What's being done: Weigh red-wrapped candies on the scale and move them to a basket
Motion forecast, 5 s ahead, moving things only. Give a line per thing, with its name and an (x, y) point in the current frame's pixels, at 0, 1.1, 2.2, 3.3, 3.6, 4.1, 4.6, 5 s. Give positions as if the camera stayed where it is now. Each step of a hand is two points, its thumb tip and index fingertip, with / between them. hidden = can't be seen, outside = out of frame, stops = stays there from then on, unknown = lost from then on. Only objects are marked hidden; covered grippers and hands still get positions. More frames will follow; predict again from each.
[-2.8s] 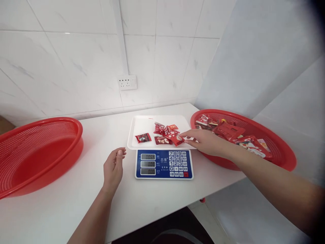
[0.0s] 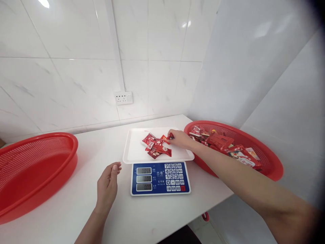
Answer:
red and black wrapped candy: (171, 136) (163, 178) (169, 139) (169, 145) (168, 144) (167, 146) stops
small orange-red candy: (166, 140) (150, 172) (123, 170) (118, 169) (116, 169) (165, 201) hidden hidden
left hand: (116, 166)/(120, 165) (136, 190)/(140, 183) (121, 169)/(123, 168) (116, 166)/(119, 168) (115, 165)/(117, 167) (168, 208)/(157, 202) (149, 153)/(148, 145) (151, 145)/(156, 140)
right hand: (168, 140)/(169, 139) (161, 177)/(157, 180) (168, 142)/(165, 134) (188, 155)/(182, 150) (173, 147)/(168, 139) (172, 204)/(165, 196) (214, 162)/(212, 152) (197, 172)/(193, 169)

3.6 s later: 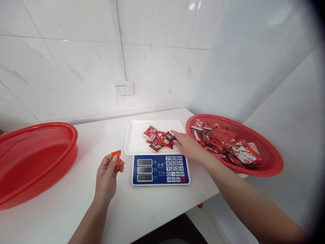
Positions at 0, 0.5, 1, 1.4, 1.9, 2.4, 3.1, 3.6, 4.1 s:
red and black wrapped candy: (170, 136) (168, 139) (168, 139) (168, 139) (168, 139) (168, 139) (170, 137) (169, 138) (148, 116)
small orange-red candy: (117, 160) (167, 191) hidden hidden hidden hidden hidden hidden hidden
red and white wrapped candy: (150, 131) (150, 131) (150, 131) (152, 131) (81, 130) (76, 147) stops
left hand: (116, 156)/(118, 158) (169, 197)/(159, 192) (151, 145)/(150, 137) (153, 137)/(157, 132) (86, 132)/(84, 123) (94, 146)/(85, 151) (169, 142)/(173, 138) (167, 139)/(168, 137) (144, 120)/(148, 118)
right hand: (175, 139)/(170, 131) (174, 194)/(167, 186) (218, 155)/(215, 146) (197, 164)/(194, 161) (195, 164)/(192, 161) stops

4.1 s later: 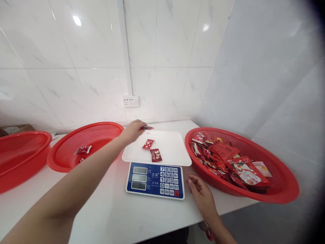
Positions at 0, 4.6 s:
right hand: (189, 180)/(188, 176) (194, 128)/(193, 128)

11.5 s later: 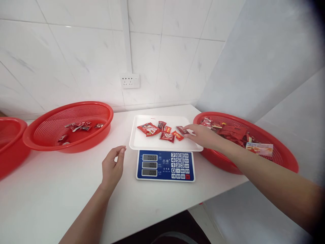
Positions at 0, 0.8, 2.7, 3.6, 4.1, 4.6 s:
dark red candy with white label: (183, 131) (176, 131) (179, 132) stops
red KitKat-style candy: hidden hidden (219, 123) (159, 136) stops
right hand: (186, 134)/(182, 131) (179, 132)/(172, 130) (219, 122)/(214, 123) (202, 129)/(197, 126) (221, 143)/(218, 145) (224, 144)/(221, 147)

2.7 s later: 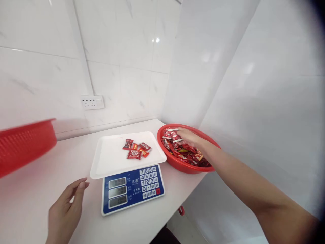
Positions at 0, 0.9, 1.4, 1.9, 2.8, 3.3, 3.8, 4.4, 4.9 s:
red KitKat-style candy: (174, 135) (127, 156) (127, 156) (127, 156) (127, 156) (127, 156) (127, 156) (127, 156) (132, 155)
small red and gold candy: hidden hidden hidden hidden (166, 135) (140, 150) stops
right hand: (175, 134)/(171, 135) (162, 142)/(159, 140) (181, 150)/(179, 153) (183, 151)/(181, 154) (168, 135)/(168, 136) (160, 157)/(158, 154) (169, 169)/(167, 171) (168, 171)/(165, 172) (168, 172)/(165, 173)

